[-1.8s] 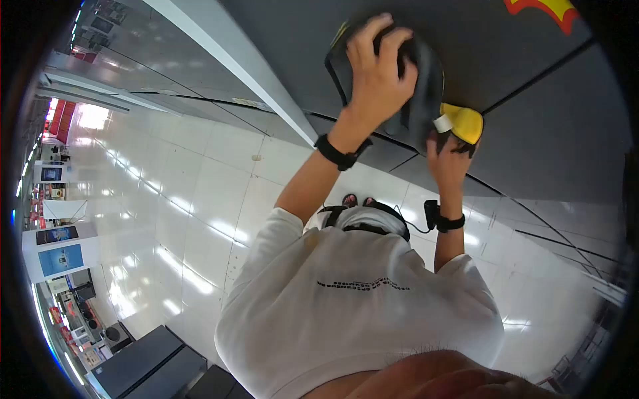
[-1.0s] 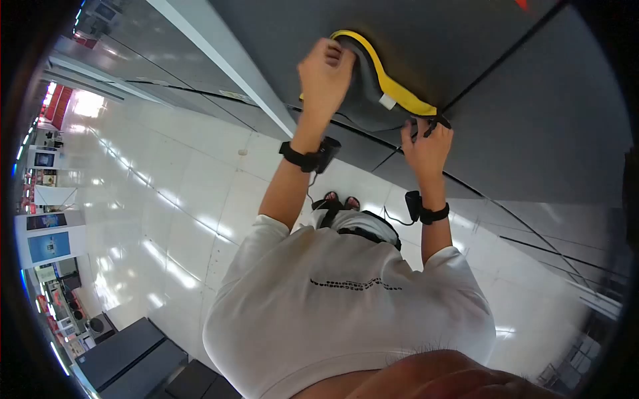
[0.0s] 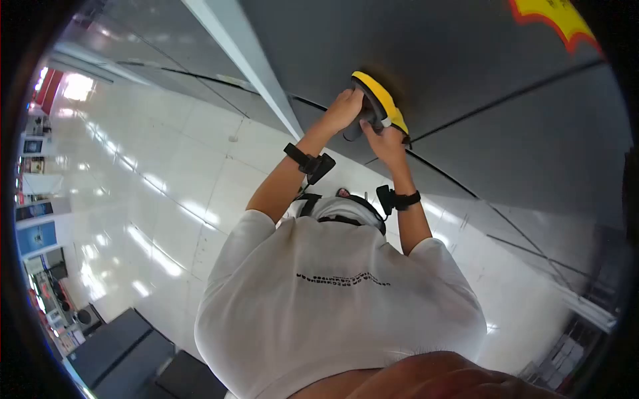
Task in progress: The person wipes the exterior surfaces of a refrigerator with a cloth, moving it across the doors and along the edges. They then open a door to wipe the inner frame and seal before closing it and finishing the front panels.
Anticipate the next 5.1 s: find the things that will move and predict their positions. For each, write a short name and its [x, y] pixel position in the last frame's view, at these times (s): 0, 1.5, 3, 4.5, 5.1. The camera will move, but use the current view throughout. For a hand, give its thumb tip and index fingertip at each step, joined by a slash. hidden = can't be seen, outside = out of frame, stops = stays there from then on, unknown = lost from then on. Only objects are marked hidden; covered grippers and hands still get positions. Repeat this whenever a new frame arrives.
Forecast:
yellow and gray cleaning cloth: [377, 105] [283, 91] [185, 28] [176, 24] [210, 68]
left hand: [359, 85]/[364, 103] [181, 223]/[170, 225] [93, 87]/[102, 91] [169, 34]/[168, 26] [205, 71]/[210, 63]
right hand: [363, 125]/[373, 117] [299, 85]/[301, 81] [183, 36]/[189, 24] [210, 40]/[221, 35] [219, 79]/[234, 60]

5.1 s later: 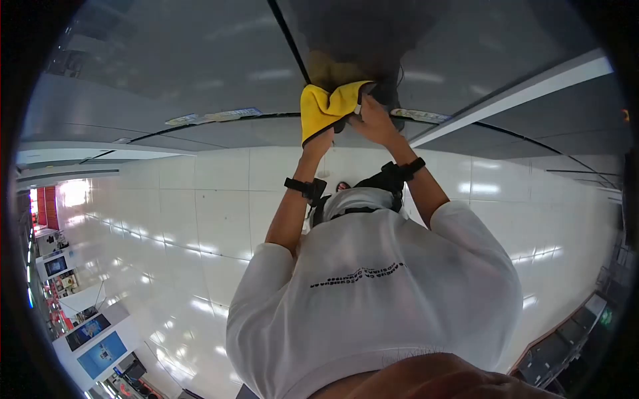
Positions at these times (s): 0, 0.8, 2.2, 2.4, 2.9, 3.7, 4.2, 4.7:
yellow and gray cleaning cloth: [332, 108] [354, 127] [341, 125] [343, 125] [344, 137] [363, 183] [403, 155] [377, 190]
glossy dark gray refrigerator door: [351, 136] [351, 136] [351, 136] [351, 137] [366, 133] [382, 156] [381, 161] [386, 157]
left hand: [335, 113]/[333, 101] [344, 131]/[346, 123] [338, 127]/[334, 119] [339, 126]/[334, 118] [343, 136]/[337, 138] [368, 196]/[362, 192] [412, 172]/[405, 174] [384, 201]/[380, 202]
right hand: [351, 119]/[359, 93] [376, 138]/[384, 130] [357, 132]/[363, 124] [360, 135]/[366, 132] [363, 141]/[371, 139] [373, 191]/[375, 181] [420, 158]/[419, 150] [395, 189]/[392, 187]

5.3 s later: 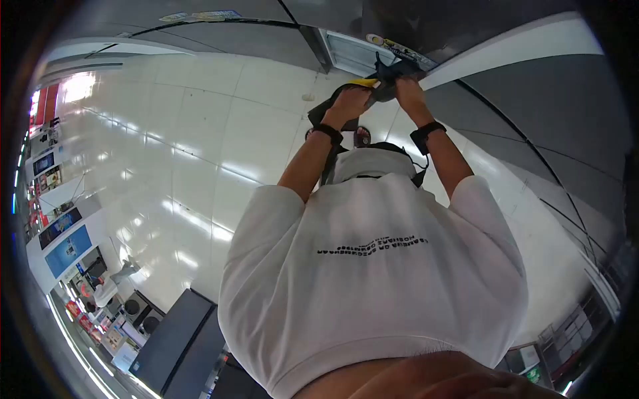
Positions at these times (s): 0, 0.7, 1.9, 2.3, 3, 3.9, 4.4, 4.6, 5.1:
yellow and gray cleaning cloth: [373, 86] [324, 117] [333, 96] [317, 82] [316, 64] [291, 33] outside outside outside
glossy dark gray refrigerator door: [361, 92] [363, 89] [357, 81] [355, 68] [353, 61] [331, 64] stops
left hand: [366, 104]/[367, 98] [324, 126]/[319, 121] [320, 111]/[318, 100] [316, 92]/[315, 79] [311, 73]/[310, 65] [283, 48]/[282, 41] [249, 3]/outside outside outside
right hand: [394, 87]/[395, 85] [343, 118]/[335, 109] [356, 90]/[352, 86] [335, 92]/[334, 70] [327, 69]/[332, 50] [299, 50]/[291, 24] [253, 22]/outside [228, 7]/outside outside

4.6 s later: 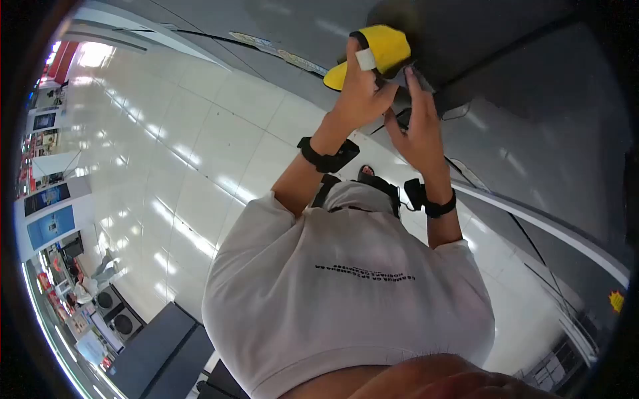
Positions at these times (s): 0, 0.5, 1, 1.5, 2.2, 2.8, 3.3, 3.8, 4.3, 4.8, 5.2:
yellow and gray cleaning cloth: [377, 60] [303, 13] [332, 50] outside [275, 12] [300, 13] outside [349, 6] outside outside outside
left hand: [389, 86]/[393, 50] [304, 25]/outside [322, 66]/[318, 46] outside [277, 21]/outside [281, 37]/[287, 11] [266, 18]/outside [269, 24]/[277, 2] outside [169, 1]/outside outside
right hand: [389, 113]/[407, 72] [333, 31]/outside [337, 51]/[337, 41] outside [289, 13]/outside outside outside [390, 14]/[408, 0] [213, 16]/[209, 3] [202, 26]/[207, 16] [179, 24]/[186, 11]

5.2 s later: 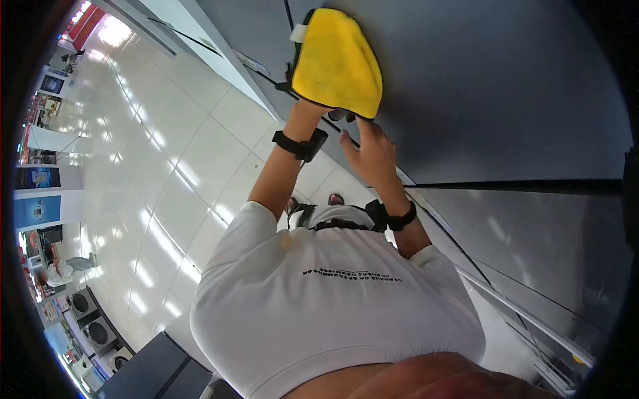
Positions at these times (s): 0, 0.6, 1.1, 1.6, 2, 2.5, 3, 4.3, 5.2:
yellow and gray cleaning cloth: [334, 65] [320, 58] [326, 53] [318, 81] [258, 25] outside [278, 50] [214, 17] [228, 25]
right hand: [344, 136]/[355, 119] [330, 96]/[350, 84] [313, 60]/[327, 57] [308, 62]/[318, 82] [278, 33]/[296, 34] [214, 28]/outside [251, 73]/[267, 50] [202, 32]/[203, 18] [219, 37]/[219, 25]

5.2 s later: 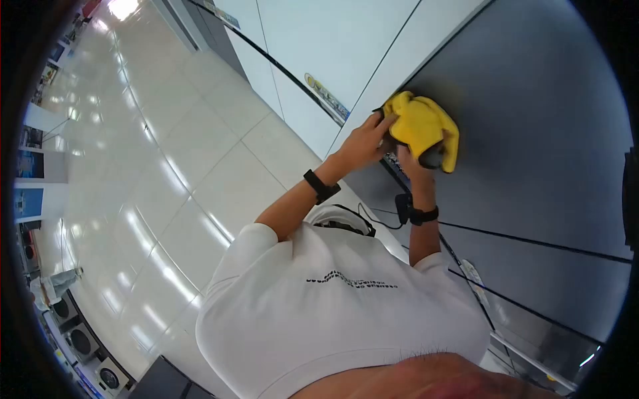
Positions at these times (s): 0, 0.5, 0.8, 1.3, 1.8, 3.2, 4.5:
yellow and gray cleaning cloth: [419, 128] [395, 125] [405, 105] [400, 107] [388, 109] [389, 102] [395, 84]
left hand: [386, 144]/[394, 112] [380, 164]/[383, 155] [368, 123]/[364, 81] [367, 102]/[366, 71] [369, 99]/[365, 77] [374, 109]/[374, 81] [376, 91]/[373, 73]
right hand: [400, 135]/[411, 121] [376, 131]/[391, 107] [383, 112]/[407, 88] [382, 109]/[389, 86] [374, 108]/[384, 93] [381, 101]/[390, 96] [382, 78]/[403, 75]

